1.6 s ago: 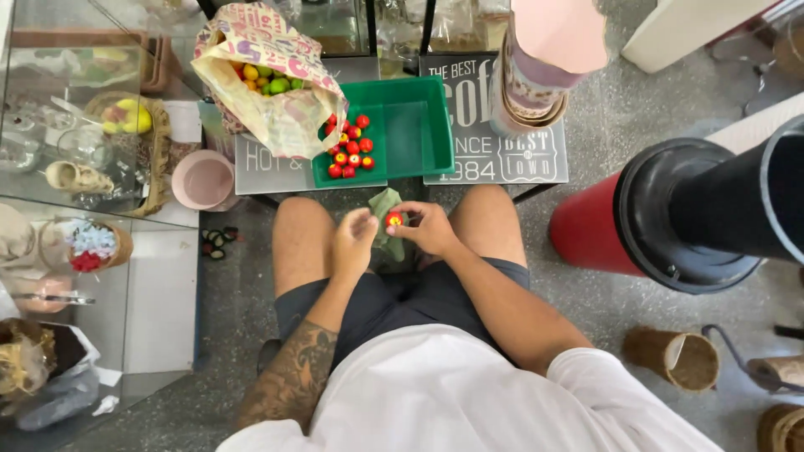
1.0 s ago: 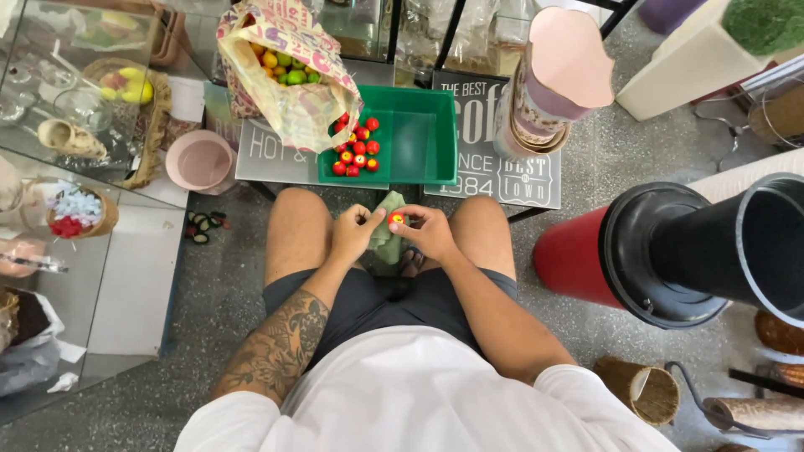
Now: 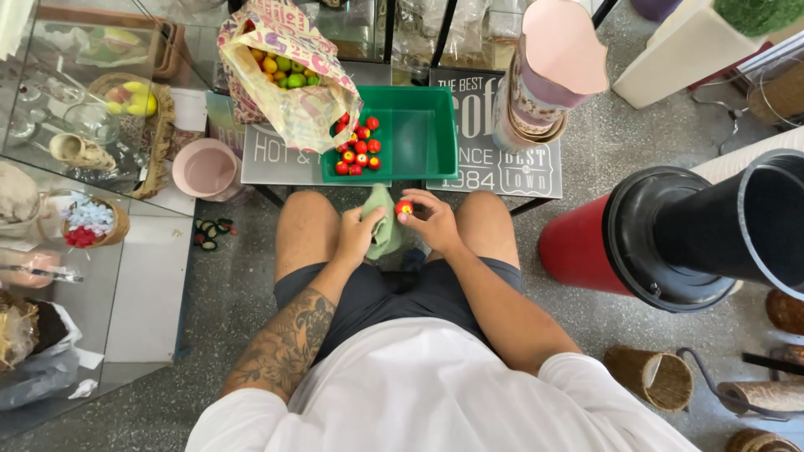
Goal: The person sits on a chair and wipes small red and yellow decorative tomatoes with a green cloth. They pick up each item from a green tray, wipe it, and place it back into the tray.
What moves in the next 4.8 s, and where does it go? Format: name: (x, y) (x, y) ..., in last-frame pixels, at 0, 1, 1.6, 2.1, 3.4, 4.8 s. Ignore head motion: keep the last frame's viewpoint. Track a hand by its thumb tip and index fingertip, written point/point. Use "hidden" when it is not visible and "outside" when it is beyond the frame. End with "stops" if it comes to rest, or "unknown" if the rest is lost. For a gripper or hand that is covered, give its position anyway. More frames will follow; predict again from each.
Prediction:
green cloth: (379, 222) (383, 241) (373, 231) (375, 238) (389, 238) (384, 237)
small red and yellow tomato: (404, 208) hidden (385, 224) (390, 229) (402, 225) (400, 228)
left hand: (382, 209)/(381, 221) (386, 232)/(380, 217) (381, 228)/(377, 214) (393, 232)/(384, 221) (403, 229)/(398, 216) (403, 229)/(396, 216)
right hand: (395, 218)/(401, 201) (382, 236)/(381, 220) (383, 232)/(382, 220) (390, 233)/(385, 216) (406, 234)/(400, 214) (395, 240)/(401, 220)

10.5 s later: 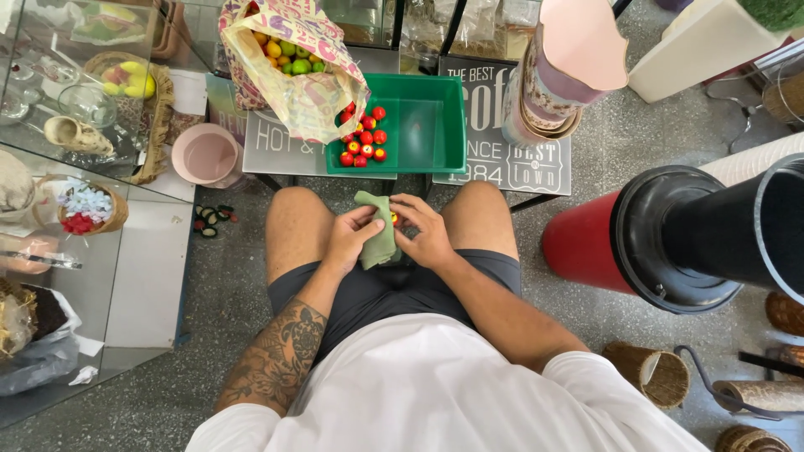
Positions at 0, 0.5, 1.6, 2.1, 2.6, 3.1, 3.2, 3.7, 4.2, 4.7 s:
green cloth: (377, 232) (373, 234) (367, 236) (363, 238) stops
small red and yellow tomato: (394, 217) (390, 221) (383, 223) stops
left hand: (388, 222)/(385, 205) (386, 226)/(380, 209) (379, 227)/(373, 212) (374, 228)/(367, 213) (367, 223)/(362, 212) (370, 221)/(366, 209) (371, 221)/(368, 209) (372, 217)/(368, 208) (371, 224)/(365, 212) (375, 226)/(367, 213)
right hand: (390, 225)/(388, 204) (387, 229)/(383, 210) (379, 233)/(380, 215) (377, 234)/(381, 215) (374, 230)/(367, 209) (375, 231)/(375, 212) (377, 230)/(377, 211) (381, 228)/(372, 206) (377, 230)/(370, 211) (371, 231)/(372, 214)

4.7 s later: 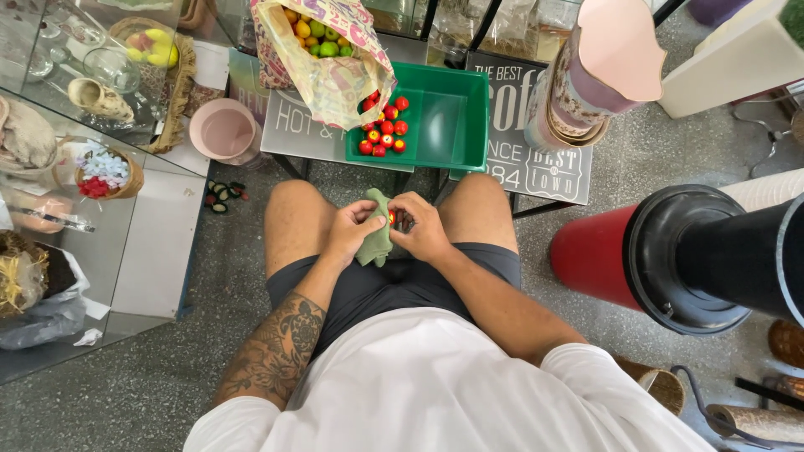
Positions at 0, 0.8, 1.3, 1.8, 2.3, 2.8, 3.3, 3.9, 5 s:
green cloth: (373, 231) (384, 231) (386, 228) (384, 233) (384, 233) (384, 234) (383, 228) (384, 231) (392, 234)
left hand: (388, 219)/(382, 205) (398, 218)/(392, 204) (400, 215)/(394, 203) (398, 215)/(393, 204) (398, 214)/(393, 205) (395, 214)/(392, 206) (397, 216)/(390, 203) (396, 211)/(392, 204) (401, 213)/(401, 205)
right hand: (385, 224)/(388, 207) (397, 221)/(401, 205) (399, 220)/(402, 201) (398, 222)/(403, 205) (398, 220)/(401, 205) (397, 223)/(399, 206) (397, 222)/(397, 201) (395, 221)/(395, 199) (405, 228)/(404, 211)

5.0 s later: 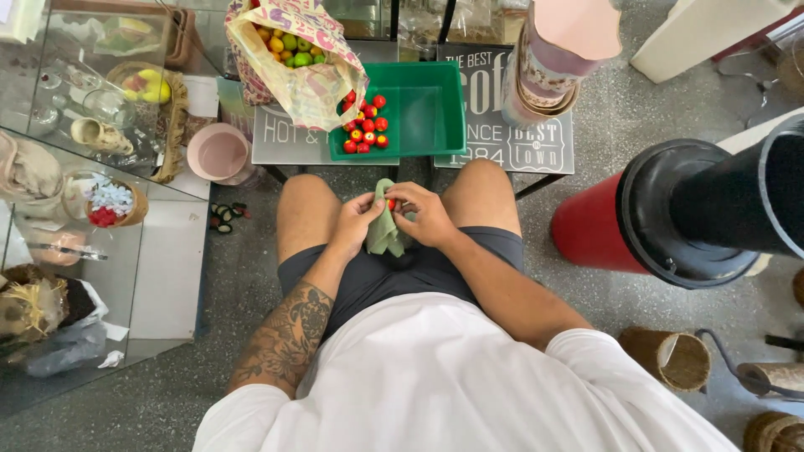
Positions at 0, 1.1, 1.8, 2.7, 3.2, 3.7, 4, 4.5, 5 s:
green cloth: (383, 222) (375, 218) (383, 213) (374, 207) (366, 215) (366, 216) (368, 216) (378, 220) (395, 215)
small red and yellow tomato: (391, 203) (383, 199) (396, 199) (389, 199) (388, 160) (399, 119) (388, 114) stops
left hand: (388, 200)/(388, 193) (384, 195)/(382, 196) (392, 194)/(393, 193) (389, 203)/(379, 196) (372, 196)/(368, 197) (374, 200)/(370, 202) (377, 201)/(373, 203) (375, 196)/(375, 204) (396, 191)/(397, 200)
right hand: (393, 212)/(388, 195) (386, 210)/(378, 188) (394, 208)/(392, 188) (389, 212)/(388, 191) (391, 169)/(397, 150) (408, 127)/(404, 106) (407, 122)/(401, 105) (328, 74)/(319, 73) (310, 64)/(317, 55)

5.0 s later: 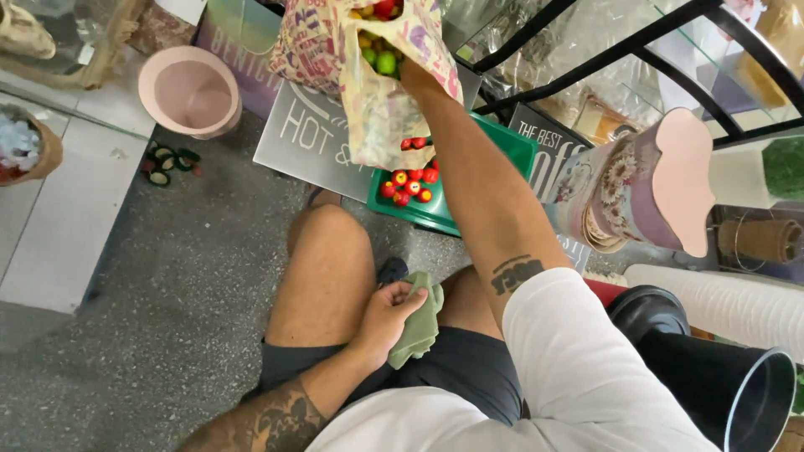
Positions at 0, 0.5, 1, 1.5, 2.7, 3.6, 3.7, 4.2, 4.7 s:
green cloth: (417, 320) (413, 327) (413, 328) (412, 332) (397, 328) (397, 320) (407, 311) (407, 309) (414, 322)
small red and yellow tomato: hidden (412, 103) (422, 180) (430, 246) (440, 313) (445, 334) (451, 331) (451, 324) (447, 323)
left hand: (428, 293)/(423, 299) (419, 294)/(417, 299) (418, 303)/(416, 310) (418, 305)/(419, 315) (402, 286)/(407, 290) (404, 297)/(405, 288) (410, 303)/(411, 288) (410, 291)/(409, 286) (429, 307)/(423, 298)
right hand: (368, 64)/(377, 50) (415, 116)/(422, 97) (438, 257)/(440, 245) (421, 244)/(422, 238) (431, 322)/(444, 315) (432, 345)/(452, 323) (440, 340)/(457, 321) (440, 328)/(449, 317) (436, 328)/(446, 314)

